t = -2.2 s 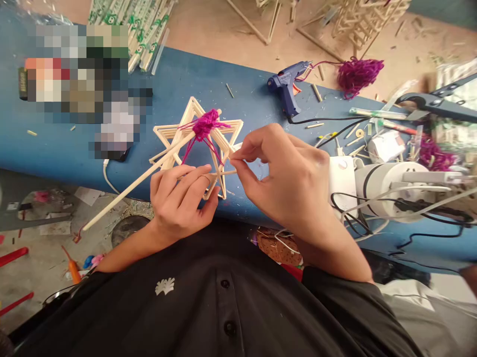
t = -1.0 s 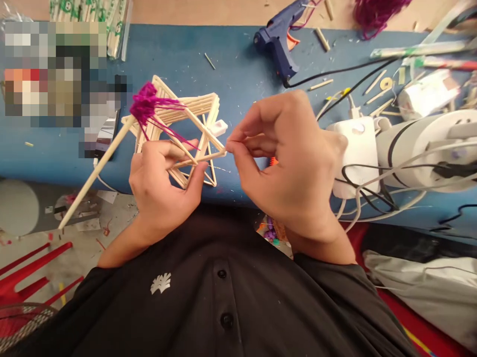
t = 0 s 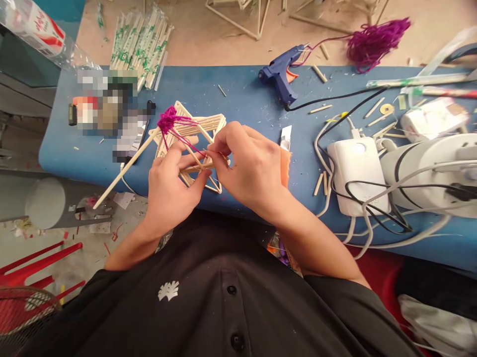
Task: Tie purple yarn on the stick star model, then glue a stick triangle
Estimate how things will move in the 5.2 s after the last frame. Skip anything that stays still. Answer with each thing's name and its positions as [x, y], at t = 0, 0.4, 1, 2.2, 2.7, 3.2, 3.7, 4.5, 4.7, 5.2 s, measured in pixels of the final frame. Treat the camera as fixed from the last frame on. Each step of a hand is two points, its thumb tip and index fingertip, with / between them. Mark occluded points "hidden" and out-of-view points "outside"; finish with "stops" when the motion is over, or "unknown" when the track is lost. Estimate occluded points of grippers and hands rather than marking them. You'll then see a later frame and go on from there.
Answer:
wooden stick star model with purple yarn: [189, 144] [186, 144] [185, 145] [187, 147] [193, 148] [189, 134] [191, 130] [190, 128] [189, 128] [179, 133]
left hand: [207, 170]/[199, 145] [201, 170]/[198, 132] [200, 171]/[194, 137] [217, 168]/[198, 167] [198, 175]/[189, 174] [169, 156]/[182, 145] [163, 151]/[172, 137] [216, 171]/[214, 162] [203, 169]/[210, 166] [194, 171]/[193, 168]
right hand: [220, 149]/[216, 153] [217, 147]/[219, 152] [214, 147]/[214, 143] unknown

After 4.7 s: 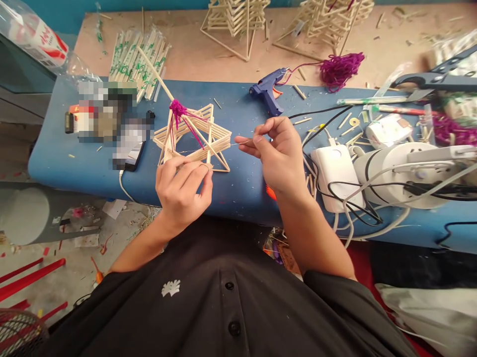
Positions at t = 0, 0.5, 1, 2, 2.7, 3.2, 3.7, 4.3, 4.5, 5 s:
wooden stick star model with purple yarn: [192, 137] [183, 142] [185, 142] [184, 140] stops
left hand: [205, 174]/[212, 171] [197, 177]/[196, 173] [198, 174]/[202, 165] [195, 171]/[204, 166] [193, 178]/[202, 166] [188, 178]/[198, 172] [193, 179]/[201, 169] [205, 184]/[208, 169] stops
right hand: [246, 135]/[261, 134] [233, 161]/[251, 155] [236, 161]/[252, 155] [234, 162]/[246, 156] [230, 159]/[242, 154] [228, 155]/[243, 152] [228, 162]/[241, 156] stops

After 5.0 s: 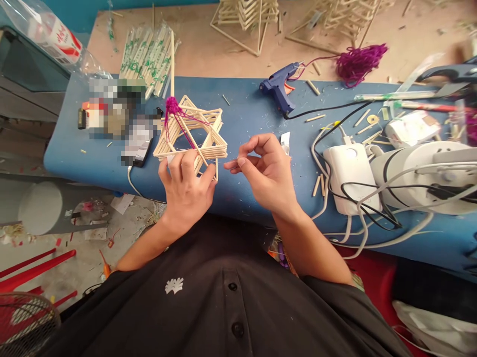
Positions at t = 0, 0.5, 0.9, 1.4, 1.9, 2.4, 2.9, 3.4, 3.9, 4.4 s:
wooden stick star model with purple yarn: [191, 134] [187, 137] [185, 137] [186, 136] [184, 144] [184, 143] stops
left hand: [213, 178]/[214, 169] [209, 185]/[208, 174] [214, 173]/[220, 161] [210, 173]/[217, 169] [206, 177]/[211, 178] [198, 176]/[204, 180] [202, 170]/[208, 164] [206, 167]/[210, 165] [195, 169]/[195, 169] [190, 169]/[193, 170]
right hand: [234, 158]/[248, 151] [230, 162]/[247, 154] [232, 170]/[248, 159] [227, 154]/[213, 146] [222, 156]/[211, 155] [222, 158]/[209, 157] [224, 151]/[205, 148] [218, 146]/[218, 152] [223, 122]/[226, 128] [211, 114]/[220, 123]

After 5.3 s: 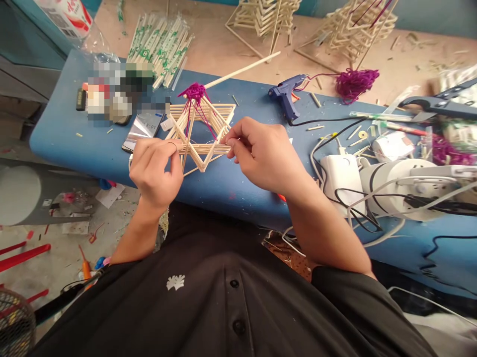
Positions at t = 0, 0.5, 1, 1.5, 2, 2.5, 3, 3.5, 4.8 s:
left hand: [176, 149]/[184, 150] [220, 148]/[218, 134] [214, 152]/[225, 125] [215, 150]/[228, 118] [218, 150]/[230, 133] [219, 148]/[224, 133] [218, 154]/[211, 145] [211, 154]/[216, 147] [210, 156]/[220, 145]
right hand: [231, 142]/[226, 146] [234, 144]/[227, 148] [239, 142]/[221, 139] [237, 144]/[220, 142] [232, 137]/[217, 139] [229, 141]/[219, 140] [229, 138]/[217, 130] [228, 141]/[224, 140] [230, 145]/[221, 143]

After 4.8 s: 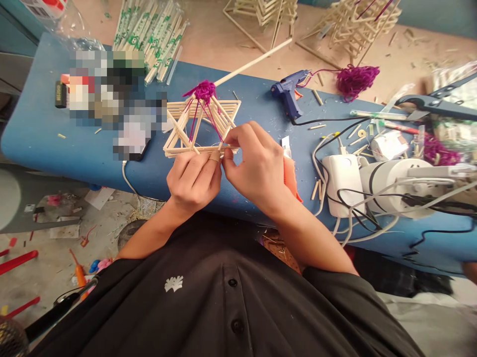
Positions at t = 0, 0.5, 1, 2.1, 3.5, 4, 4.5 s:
wooden stick star model with purple yarn: [203, 127] [200, 126] [198, 125] [196, 137] outside outside outside
left hand: [215, 161]/[227, 150] [215, 161]/[222, 159] [214, 160]/[223, 152] [192, 137]/[190, 133] outside unknown
right hand: [236, 149]/[226, 147] [230, 144]/[222, 155] [234, 146]/[223, 144] [232, 145]/[222, 139] [234, 203]/[234, 207] stops

